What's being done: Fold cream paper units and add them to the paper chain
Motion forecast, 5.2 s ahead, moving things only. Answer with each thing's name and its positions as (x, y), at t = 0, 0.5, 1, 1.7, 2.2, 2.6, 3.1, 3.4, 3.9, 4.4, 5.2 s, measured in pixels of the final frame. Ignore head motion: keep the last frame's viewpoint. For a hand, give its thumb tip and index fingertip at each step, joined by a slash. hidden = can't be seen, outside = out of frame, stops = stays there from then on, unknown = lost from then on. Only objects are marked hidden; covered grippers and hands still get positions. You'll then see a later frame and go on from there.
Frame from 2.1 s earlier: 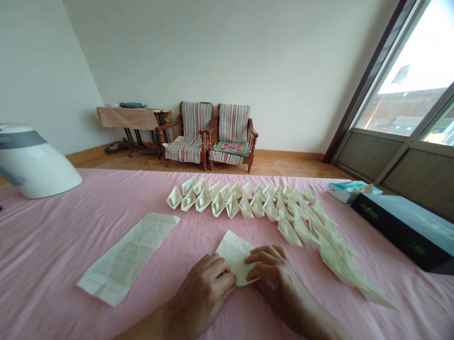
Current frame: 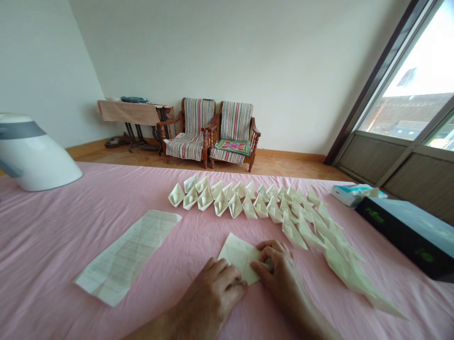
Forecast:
small folded cream paper: (240, 259) (241, 259) (245, 259) (246, 259) (247, 259) (246, 260) (244, 262) stops
left hand: (241, 300)/(247, 297) (241, 298)/(253, 295) (246, 299)/(255, 294) (243, 294)/(255, 294) (238, 294)/(250, 303) (220, 282)/(243, 278) (233, 277)/(233, 285) (238, 295)/(236, 304) (230, 280)/(223, 283) (230, 276)/(225, 280) (237, 278)/(241, 285)
right hand: (257, 262)/(260, 267) (259, 259)/(262, 263) (248, 307)/(241, 286) (265, 287)/(261, 270) (258, 297)/(240, 281) (261, 288)/(254, 269) (261, 290)/(243, 282) (260, 292)/(244, 291) (260, 300)/(248, 304) (265, 294)/(251, 300) (261, 298)/(248, 300)

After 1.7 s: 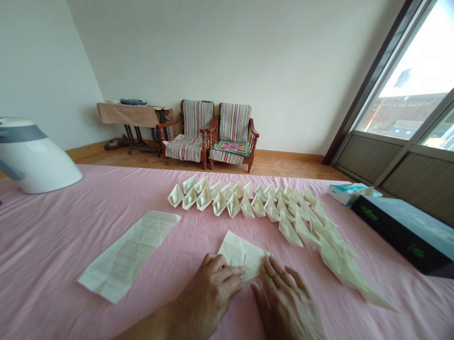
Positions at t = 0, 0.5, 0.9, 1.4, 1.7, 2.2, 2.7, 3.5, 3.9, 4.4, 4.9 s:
small folded cream paper: (243, 257) (244, 257) (243, 257) (241, 260) (239, 265) stops
left hand: (240, 290)/(252, 290) (235, 290)/(247, 298) (218, 279)/(240, 275) (230, 273)/(230, 282) (236, 290)/(233, 299) (228, 277)/(221, 280) (228, 274)/(223, 277) (235, 274)/(239, 282) (239, 278)/(247, 280) (237, 278)/(248, 274) (230, 275)/(244, 257)
right hand: (261, 283)/(258, 267) (254, 293)/(237, 277) (258, 284)/(251, 266) (258, 286)/(241, 278) (257, 287)/(241, 287) (257, 295)/(245, 299) (261, 289)/(248, 295) (257, 293)/(245, 295) (262, 305)/(246, 308) (256, 306)/(237, 290) (253, 310)/(238, 301)

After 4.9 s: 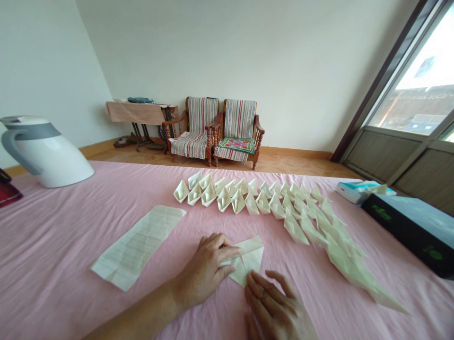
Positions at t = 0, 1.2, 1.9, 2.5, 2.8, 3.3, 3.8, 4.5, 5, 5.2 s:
left hand: (234, 269)/(248, 252) (232, 265)/(229, 265) (234, 264)/(229, 267) (234, 265)/(229, 267) (235, 263)/(229, 267) (235, 264)/(230, 267) (230, 257)/(235, 268) (230, 268)/(229, 256) (228, 268)/(230, 257) (228, 267)/(233, 252)
right hand: (256, 304)/(242, 294) (262, 300)/(243, 289) (267, 298)/(250, 291) (270, 298)/(245, 281) (262, 302)/(243, 284) (259, 301)/(243, 290) (266, 303)/(246, 298) (253, 259)/(248, 243) (256, 258)/(254, 244) (257, 257)/(255, 245)

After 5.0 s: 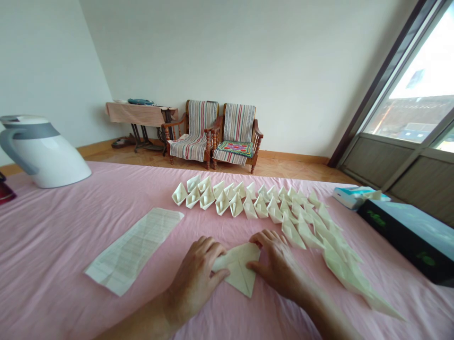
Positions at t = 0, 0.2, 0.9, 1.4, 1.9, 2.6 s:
left hand: (226, 273)/(228, 261) (226, 272)/(230, 256) (226, 266)/(236, 247) (225, 255)/(226, 262) (228, 260)/(229, 264) (223, 260)/(229, 273)
right hand: (253, 262)/(252, 248) (255, 262)/(253, 249) (253, 260)/(252, 261) (256, 262)/(255, 265) (251, 263)/(245, 267) (254, 266)/(250, 281)

